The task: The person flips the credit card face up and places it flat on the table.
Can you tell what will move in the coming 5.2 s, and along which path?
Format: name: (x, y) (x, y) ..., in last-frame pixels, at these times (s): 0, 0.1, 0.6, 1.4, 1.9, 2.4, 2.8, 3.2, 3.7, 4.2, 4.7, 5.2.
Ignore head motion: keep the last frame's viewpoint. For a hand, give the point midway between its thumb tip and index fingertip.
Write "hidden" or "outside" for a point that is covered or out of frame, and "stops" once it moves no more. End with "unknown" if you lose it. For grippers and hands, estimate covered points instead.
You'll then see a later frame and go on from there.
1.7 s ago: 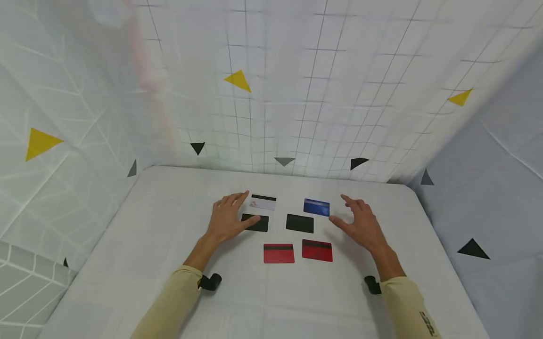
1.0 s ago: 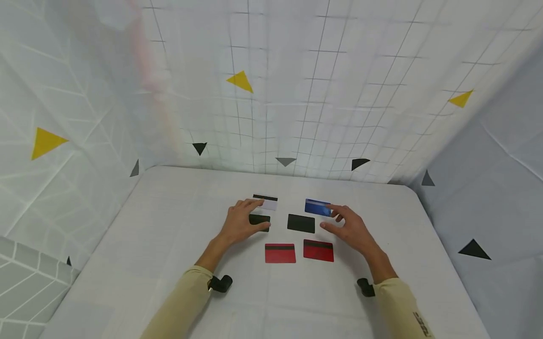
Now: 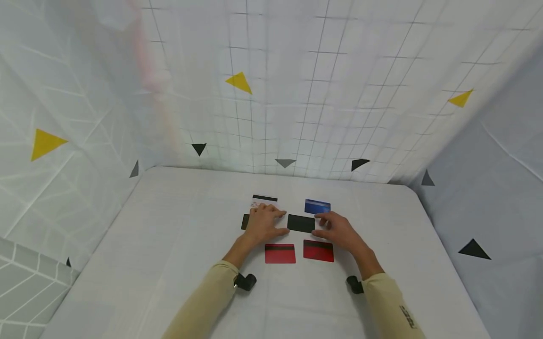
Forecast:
right hand: (319, 226) (319, 226) (319, 226) (317, 226) (318, 225) (318, 228) (316, 229) (316, 227) (312, 221) (309, 218) (305, 220) (303, 222)

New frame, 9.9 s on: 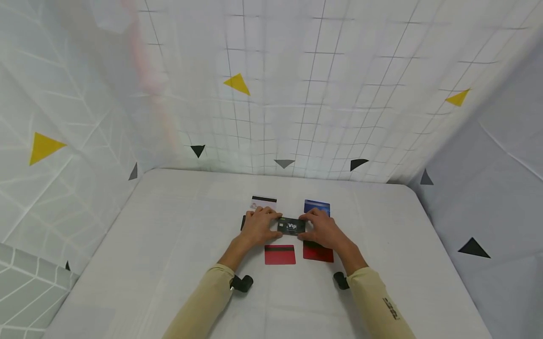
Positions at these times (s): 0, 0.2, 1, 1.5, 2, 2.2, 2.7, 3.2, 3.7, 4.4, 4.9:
left hand: (288, 224) (288, 225) (290, 223) (287, 225) (278, 243) (275, 251) (275, 255) (276, 256) (276, 256) (276, 254) (277, 251)
right hand: (303, 229) (303, 229) (306, 226) (306, 230) (300, 246) (298, 250) (296, 256) stops

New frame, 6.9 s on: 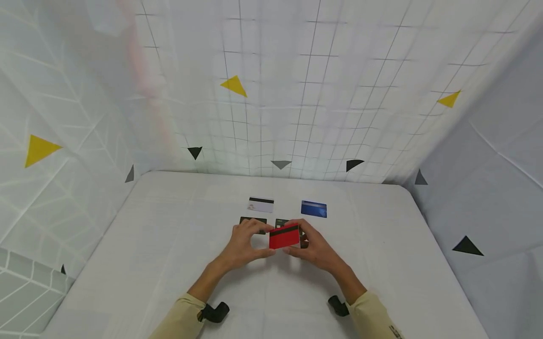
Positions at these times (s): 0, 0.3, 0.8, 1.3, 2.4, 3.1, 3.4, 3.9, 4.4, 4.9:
red card with white and pink front: (284, 236) (286, 236) (289, 237) (285, 238) (284, 243) (285, 244) (284, 244) (282, 244) (280, 246) (280, 251)
left hand: (280, 241) (279, 240) (279, 239) (278, 239) (279, 242) (280, 243) (278, 245) (276, 245) (274, 247) (273, 252)
right hand: (291, 237) (291, 237) (292, 238) (292, 239) (287, 245) (287, 246) (287, 247) (292, 248) (295, 250) (294, 254)

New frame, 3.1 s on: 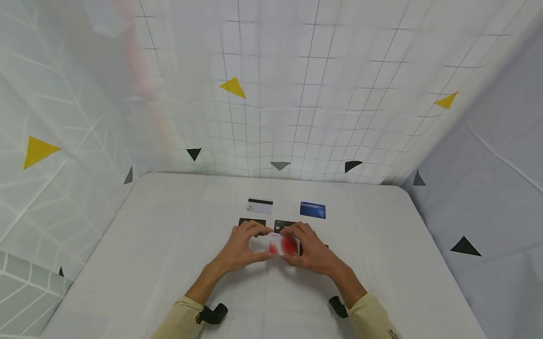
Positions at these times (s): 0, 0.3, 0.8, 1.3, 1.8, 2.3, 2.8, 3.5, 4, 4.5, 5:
red card with white and pink front: (284, 245) (284, 245) (281, 245) (279, 247) (279, 252) stops
left hand: (279, 244) (278, 246) (275, 246) (273, 248) (272, 253) (273, 254) (272, 255) (277, 252) (291, 253) (306, 253) (308, 252)
right hand: (286, 247) (286, 248) (291, 249) (294, 251) (293, 255) (293, 257) (292, 259) (298, 252) (316, 251) (330, 255) (330, 255)

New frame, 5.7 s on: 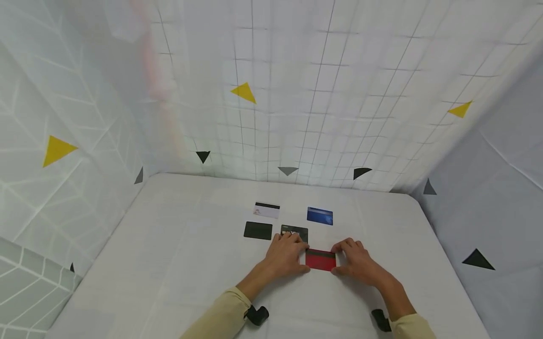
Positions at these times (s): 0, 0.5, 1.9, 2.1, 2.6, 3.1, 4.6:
red card with black stripe: (321, 260) (321, 260) (323, 258) (322, 258) (319, 254) (311, 250) (302, 247)
left hand: (314, 258) (314, 259) (316, 257) (316, 257) (310, 253) (303, 252) (300, 253)
right hand: (337, 262) (337, 262) (336, 262) (335, 261) (330, 258) (322, 252) (307, 247)

